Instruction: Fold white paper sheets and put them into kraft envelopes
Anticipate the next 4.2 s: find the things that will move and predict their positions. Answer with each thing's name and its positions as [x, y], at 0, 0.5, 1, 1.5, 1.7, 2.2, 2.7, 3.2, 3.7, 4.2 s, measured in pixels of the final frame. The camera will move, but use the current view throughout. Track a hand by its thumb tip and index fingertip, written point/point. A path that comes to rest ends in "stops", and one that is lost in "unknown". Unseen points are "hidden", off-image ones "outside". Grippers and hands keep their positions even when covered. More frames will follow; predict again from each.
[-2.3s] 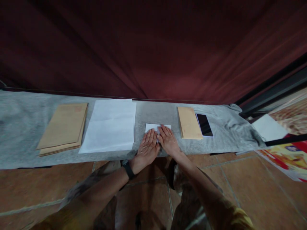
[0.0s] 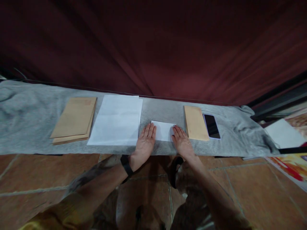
left hand: [151, 139]/[156, 129] [165, 152]/[163, 136] [161, 153]/[162, 137] [158, 154]/[159, 139] [157, 154]/[158, 139] [157, 152]/[157, 139] [158, 153]/[157, 140] stops
right hand: [173, 136]/[172, 128] [162, 149]/[160, 136] [162, 151]/[161, 138] [167, 151]/[168, 140] [168, 150]/[169, 139] [169, 150]/[170, 139] [170, 150]/[171, 140] [170, 151]/[171, 140] [170, 152]/[171, 140] [162, 139]/[161, 131]

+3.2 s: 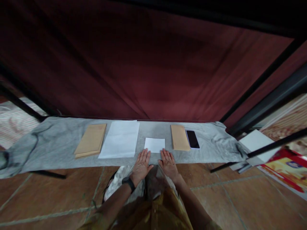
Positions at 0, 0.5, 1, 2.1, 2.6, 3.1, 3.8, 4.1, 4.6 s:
left hand: [152, 165]/[150, 153] [152, 165]/[150, 152] [152, 165]/[150, 153] [153, 149]/[151, 142] [152, 150]/[150, 142] [152, 151]/[148, 144] [157, 162]/[154, 151] [154, 165]/[152, 152] [154, 166]/[153, 153]
right hand: [161, 161]/[161, 152] [161, 161]/[161, 152] [154, 152]/[153, 145] [159, 151]/[159, 143] [155, 147]/[154, 142] [157, 148]/[157, 141] [157, 148]/[157, 141] [156, 149]/[158, 141] [159, 151]/[160, 144]

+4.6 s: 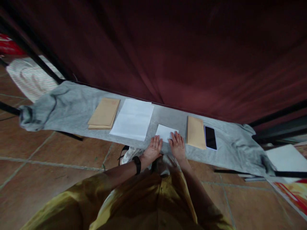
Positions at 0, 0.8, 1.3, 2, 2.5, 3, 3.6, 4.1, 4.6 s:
folded white paper: [166, 134] [167, 134] [167, 133] [167, 133] [168, 138] [169, 134] [170, 133] [169, 129] [171, 128]
left hand: [161, 154]/[162, 141] [159, 153]/[162, 141] [159, 153]/[161, 140] [159, 128]/[158, 130] [162, 131]/[160, 132] [160, 130]/[157, 132] [162, 135]/[158, 136] [163, 134]/[159, 137] [161, 128]/[163, 133]
right hand: [170, 141]/[172, 134] [176, 141]/[177, 135] [176, 135]/[175, 134] [176, 135]/[175, 136] [177, 133]/[176, 134] [178, 137]/[178, 137] [175, 136]/[174, 138] [172, 138]/[172, 139] [172, 141]/[172, 142]

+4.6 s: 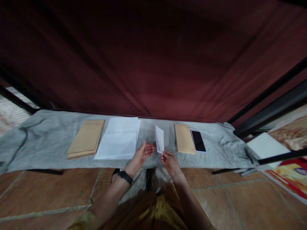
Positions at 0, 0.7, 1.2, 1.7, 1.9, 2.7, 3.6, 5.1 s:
folded white paper: [160, 140] [156, 142] [156, 146] [156, 146] [156, 145] [155, 146] [155, 147] [161, 143]
left hand: [149, 142]/[152, 147] [154, 145]/[153, 145] [149, 143]/[147, 146] [147, 150]/[146, 147] [160, 159]/[161, 151] [165, 167]/[166, 155] [164, 170]/[164, 156] [156, 148]/[159, 146]
right hand: [163, 152]/[163, 154] [163, 157]/[164, 155] [167, 150]/[167, 150] [168, 144]/[167, 143] [168, 143]/[166, 141] [168, 144]/[166, 140] [167, 145]/[165, 141] [168, 138]/[165, 138]

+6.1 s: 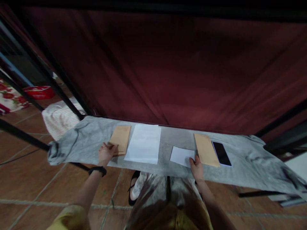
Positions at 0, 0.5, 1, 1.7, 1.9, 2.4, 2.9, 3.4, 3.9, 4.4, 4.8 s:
folded white paper: [183, 157] [183, 157] [184, 156] [196, 155] stops
kraft envelope: [119, 139] hidden hidden [162, 155] [167, 154] [173, 166] [173, 166] [171, 167] [176, 184] [175, 185] [161, 167]
right hand: [191, 159]/[190, 156] [191, 159]/[192, 154] [189, 159]/[192, 152] [175, 161]/[172, 160] [177, 161]/[174, 160] [187, 169]/[181, 164] [187, 167]/[183, 164] [199, 164]/[195, 161] unknown

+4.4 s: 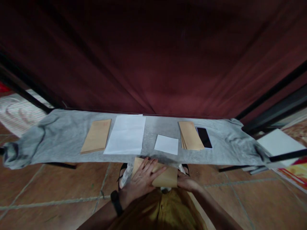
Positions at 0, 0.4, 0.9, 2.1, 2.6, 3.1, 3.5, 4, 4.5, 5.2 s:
folded white paper: [166, 144] [166, 144] [168, 144] [170, 148] [171, 148] [172, 150] [173, 150] [172, 153] [174, 154] hidden
kraft envelope: [155, 173] [141, 158] [133, 155] [133, 153] [135, 153] [137, 153] [141, 153] [145, 154] [147, 153] [166, 135]
left hand: [154, 185]/[164, 168] [141, 167]/[142, 147] [136, 164]/[136, 145] [136, 162]/[136, 144] [136, 162]/[138, 145] [137, 164]/[140, 145] [141, 163]/[144, 145] [144, 164]/[147, 145] [146, 164]/[150, 145] [156, 152]/[153, 147]

